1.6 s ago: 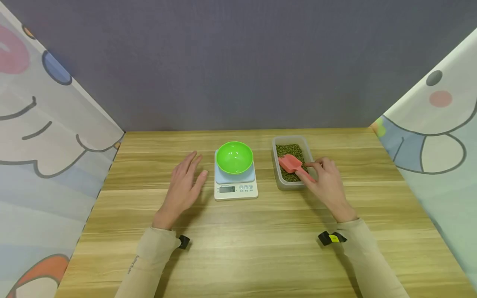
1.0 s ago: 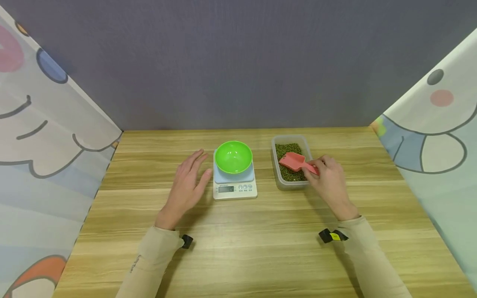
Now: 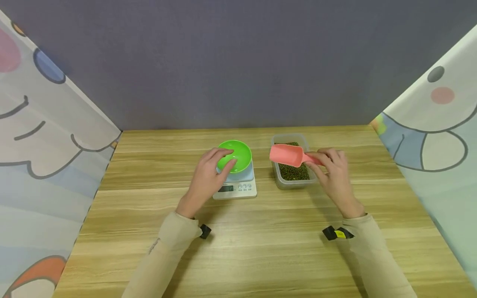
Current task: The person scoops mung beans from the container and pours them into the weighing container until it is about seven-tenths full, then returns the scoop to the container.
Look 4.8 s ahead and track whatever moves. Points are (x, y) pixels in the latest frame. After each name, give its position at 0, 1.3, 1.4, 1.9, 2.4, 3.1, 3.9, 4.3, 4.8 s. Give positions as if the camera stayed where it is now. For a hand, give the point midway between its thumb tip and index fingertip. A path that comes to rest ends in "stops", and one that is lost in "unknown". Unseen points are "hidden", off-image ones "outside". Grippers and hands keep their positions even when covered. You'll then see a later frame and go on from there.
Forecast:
pink plastic scoop: (291, 156) (272, 166) (271, 166) (276, 165) (285, 162) (295, 161) (304, 162) stops
left hand: (233, 157) (252, 165) (252, 166) (239, 157) (211, 155) (190, 159) (182, 163) (187, 162) (194, 164)
right hand: (309, 161) (292, 168) (292, 169) (296, 168) (304, 168) (315, 166) (322, 166) stops

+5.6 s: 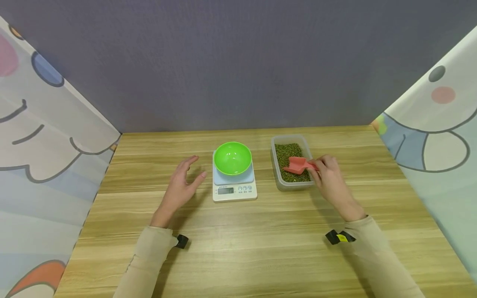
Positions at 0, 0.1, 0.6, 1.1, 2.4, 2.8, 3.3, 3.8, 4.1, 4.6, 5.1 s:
pink plastic scoop: (300, 166) (300, 165) (298, 164) (298, 163) (300, 159) (298, 154) (279, 149) (262, 148) (256, 149) stops
left hand: (198, 166) (199, 166) (201, 166) (201, 166) (203, 167) (205, 166) (207, 166) stops
right hand: (311, 167) (310, 167) (309, 167) (311, 168) (317, 167) (315, 161) (297, 153) (278, 150) (270, 149) (266, 149) (265, 152)

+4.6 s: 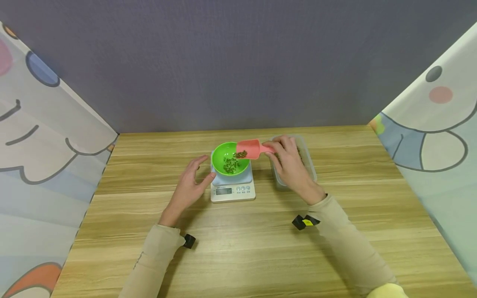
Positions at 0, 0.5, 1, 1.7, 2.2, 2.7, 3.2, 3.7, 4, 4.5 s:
pink plastic scoop: (252, 150) (251, 151) (252, 152) (271, 155) (293, 156) (296, 160) (299, 163) (296, 165) stops
right hand: (264, 150) (263, 152) (265, 152) (288, 156) (311, 160) (314, 163) (315, 166) (310, 169) (307, 169) (303, 168)

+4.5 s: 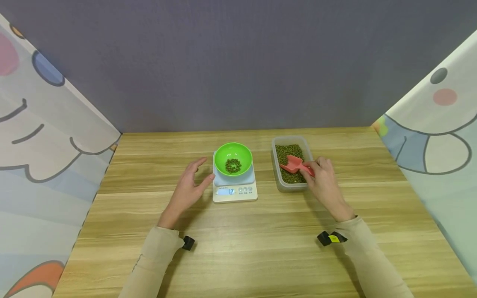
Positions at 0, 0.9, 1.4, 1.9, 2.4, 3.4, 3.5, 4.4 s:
pink plastic scoop: (295, 165) (296, 162) (297, 161) (297, 160) (298, 155) (261, 151) (259, 151) (253, 153)
right hand: (305, 169) (309, 170) (310, 170) (312, 169) (313, 166) (276, 155) (273, 155) (265, 157)

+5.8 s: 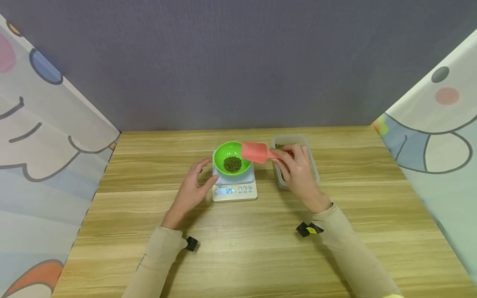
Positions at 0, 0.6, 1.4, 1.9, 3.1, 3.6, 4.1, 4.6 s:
pink plastic scoop: (258, 152) (280, 154) (295, 157) (297, 161) (296, 163) (294, 161) stops
right hand: (273, 156) (296, 160) (311, 166) (314, 168) (309, 169) (305, 166) stops

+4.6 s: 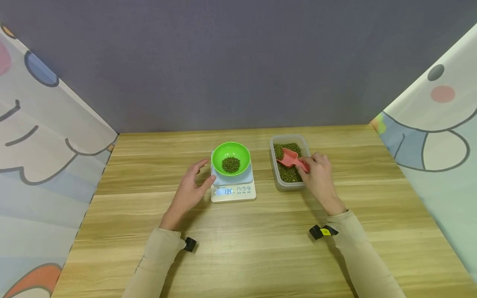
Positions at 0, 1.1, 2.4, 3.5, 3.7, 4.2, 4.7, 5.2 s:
pink plastic scoop: (291, 158) (292, 156) (294, 154) (284, 150) (279, 149) (266, 151) (258, 152) (252, 153)
right hand: (301, 165) (304, 167) (307, 164) (298, 159) (293, 159) (281, 160) (271, 158) (264, 157)

